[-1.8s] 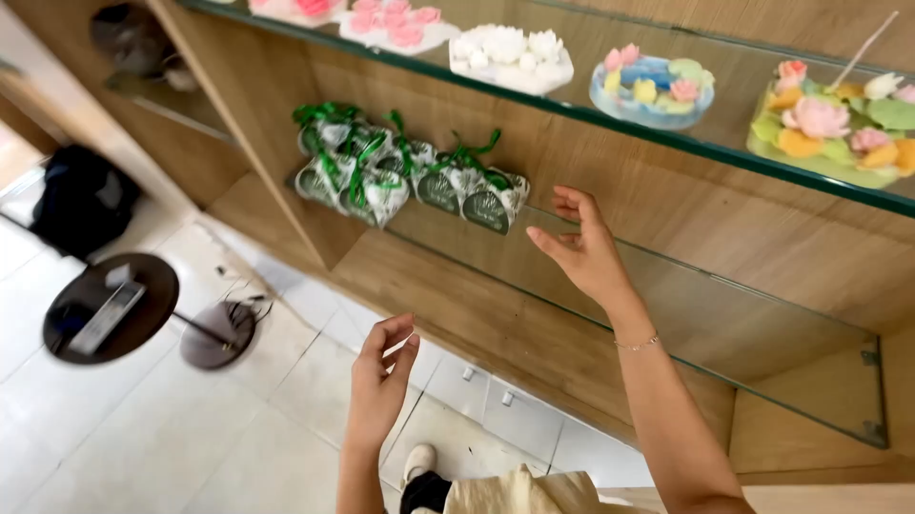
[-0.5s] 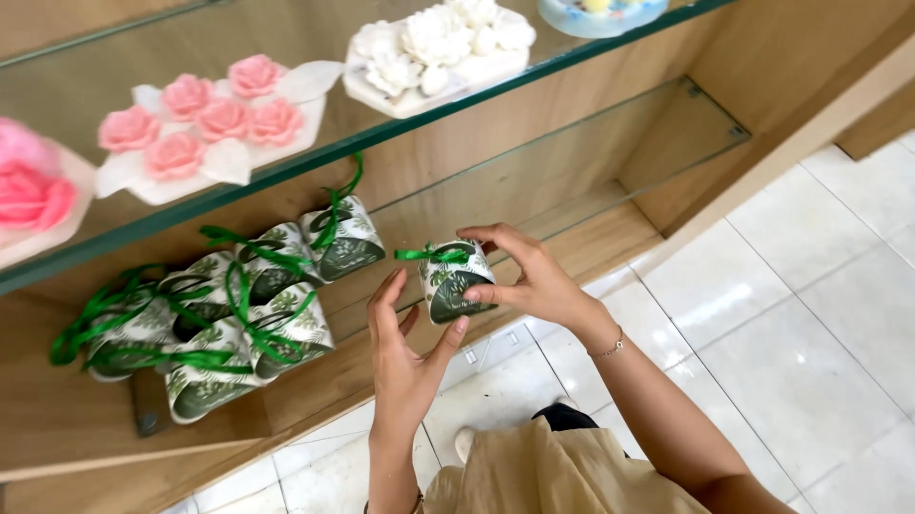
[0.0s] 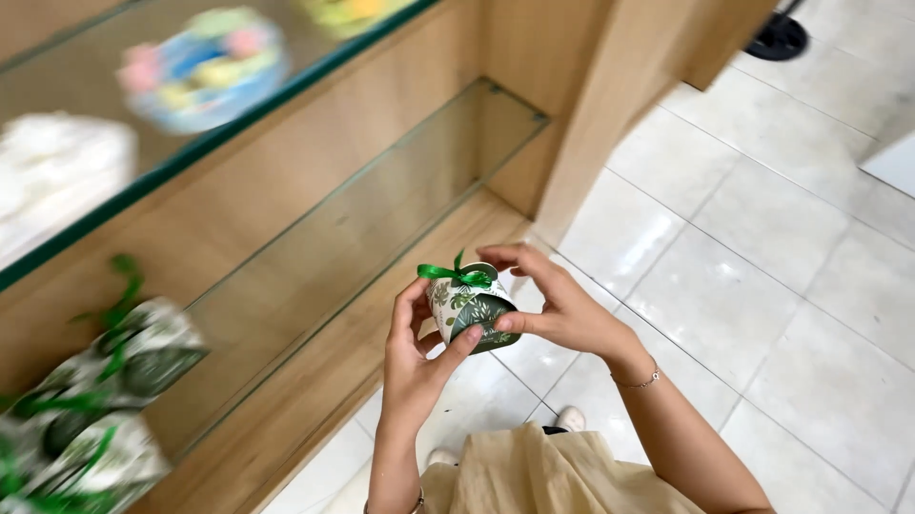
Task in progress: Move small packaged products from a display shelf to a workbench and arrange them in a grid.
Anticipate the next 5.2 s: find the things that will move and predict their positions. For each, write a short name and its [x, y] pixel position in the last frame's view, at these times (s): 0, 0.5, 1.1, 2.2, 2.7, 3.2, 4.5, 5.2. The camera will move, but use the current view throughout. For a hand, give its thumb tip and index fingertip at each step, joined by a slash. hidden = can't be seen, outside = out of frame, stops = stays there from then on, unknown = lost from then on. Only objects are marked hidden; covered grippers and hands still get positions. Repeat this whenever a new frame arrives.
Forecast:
green and white gift box with ribbon: [473, 308] [755, 250] outside outside outside outside outside outside
left hand: [477, 330]/[434, 278] [763, 280]/[724, 209] outside/[907, 167] outside outside outside outside outside
right hand: [495, 326]/[484, 254] [765, 248]/[768, 238] outside outside outside outside outside outside

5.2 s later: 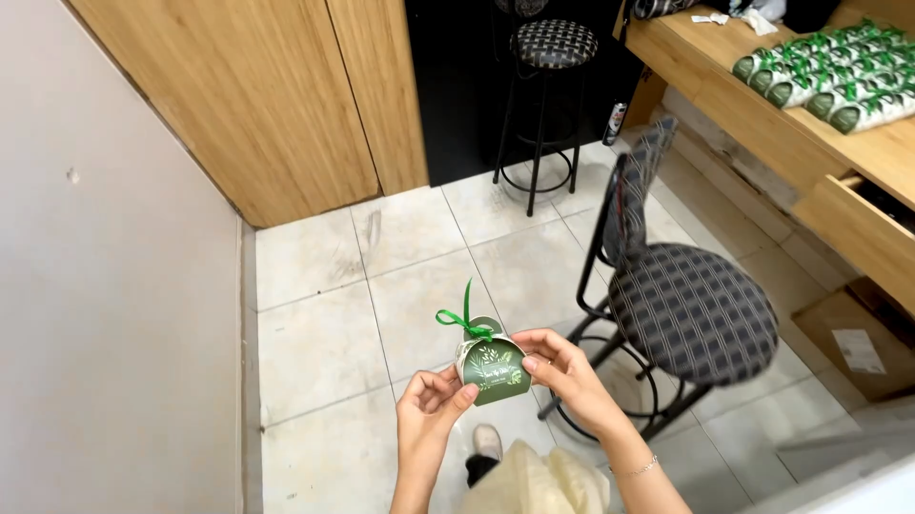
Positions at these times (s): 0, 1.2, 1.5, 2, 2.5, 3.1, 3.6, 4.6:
green and white gift box with ribbon: [493, 366] [544, 109] [585, 81] [679, 50] [763, 61] [834, 77] [828, 111] [829, 106]
left hand: [469, 388]/[449, 391] [525, 106]/[507, 108] [566, 82]/[550, 84] [661, 47]/[647, 46] [743, 60]/[747, 61] [780, 104]/[781, 114] [796, 141]/[797, 144] [784, 149]/[780, 154]
right hand: [527, 358]/[512, 342] [577, 102]/[567, 107] [603, 70]/[607, 70] [698, 43]/[702, 46] [762, 58]/[786, 60] [825, 87]/[856, 77] [823, 121]/[849, 109] [849, 110]/[867, 105]

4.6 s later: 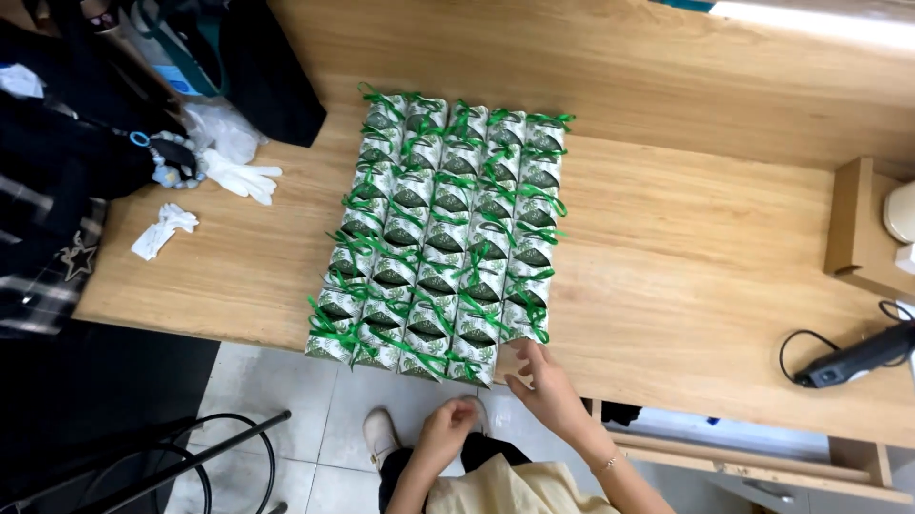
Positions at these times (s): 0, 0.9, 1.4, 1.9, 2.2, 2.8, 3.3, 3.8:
left hand: [474, 414]/[471, 408] outside outside outside outside outside unknown
right hand: [507, 380]/[513, 347] outside outside outside outside outside unknown

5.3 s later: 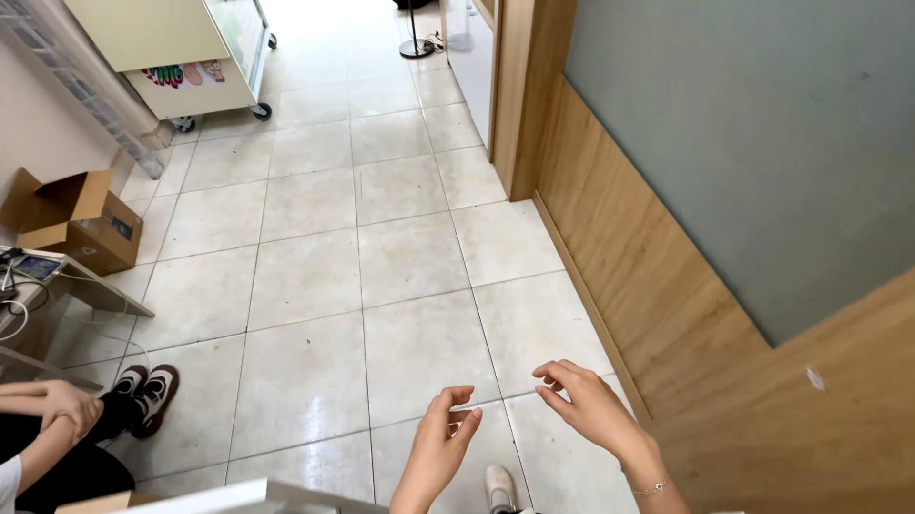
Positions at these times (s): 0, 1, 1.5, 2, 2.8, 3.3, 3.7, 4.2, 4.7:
left hand: [476, 410]/[470, 393] [409, 127]/[409, 129] [399, 68]/[400, 71] [405, 20]/[406, 24] outside outside outside outside outside
right hand: [537, 388]/[538, 379] [446, 119]/[450, 121] [431, 58]/[434, 62] [423, 9]/[425, 12] outside outside outside outside outside

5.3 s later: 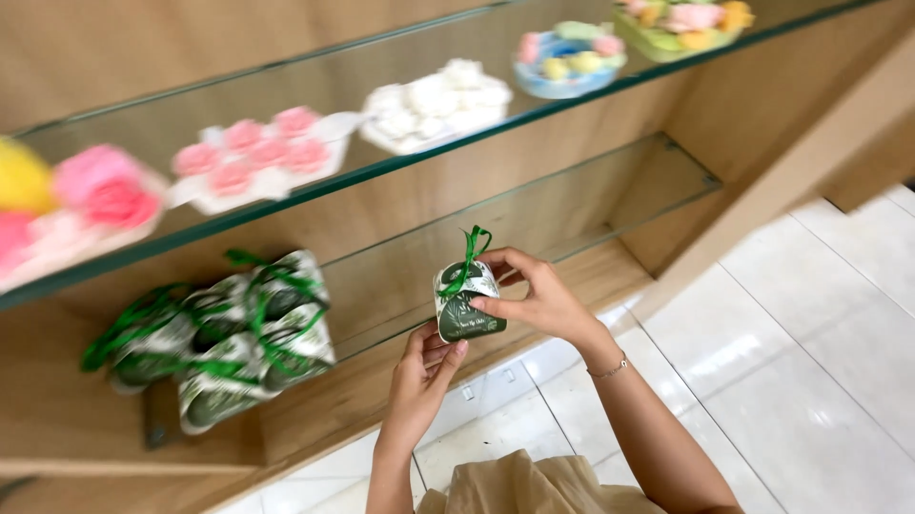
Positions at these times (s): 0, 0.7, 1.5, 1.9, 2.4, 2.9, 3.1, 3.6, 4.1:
green and white gift box with ribbon: [469, 301] [787, 331] outside outside outside outside outside outside outside
left hand: [462, 346]/[447, 324] [766, 344]/[735, 301] outside outside outside outside outside outside outside
right hand: [477, 307]/[476, 262] [818, 337]/[810, 301] outside outside outside outside outside outside outside

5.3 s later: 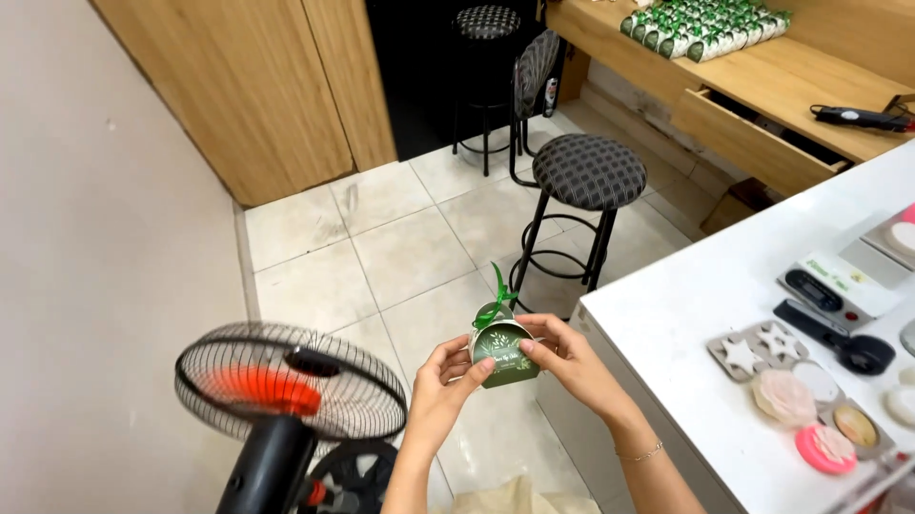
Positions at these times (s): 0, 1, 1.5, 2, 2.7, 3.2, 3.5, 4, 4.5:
green and white gift box with ribbon: [503, 350] [455, 134] [443, 77] [465, 49] [546, 36] [600, 20] [619, 15] [667, 17] [694, 43]
left hand: [488, 362]/[470, 338] [446, 137]/[435, 141] [433, 77]/[431, 83] [456, 46]/[458, 51] [538, 30]/[548, 29] [583, 24]/[612, 14] [602, 25]/[629, 12] [638, 44]/[647, 48] [670, 71]/[677, 74]
right hand: [526, 344]/[514, 324] [465, 123]/[460, 120] [452, 68]/[451, 69] [469, 42]/[476, 42] [549, 39]/[559, 34] [594, 23]/[610, 14] [614, 16]/[630, 7] [667, 23]/[679, 11] [692, 49]/[706, 37]

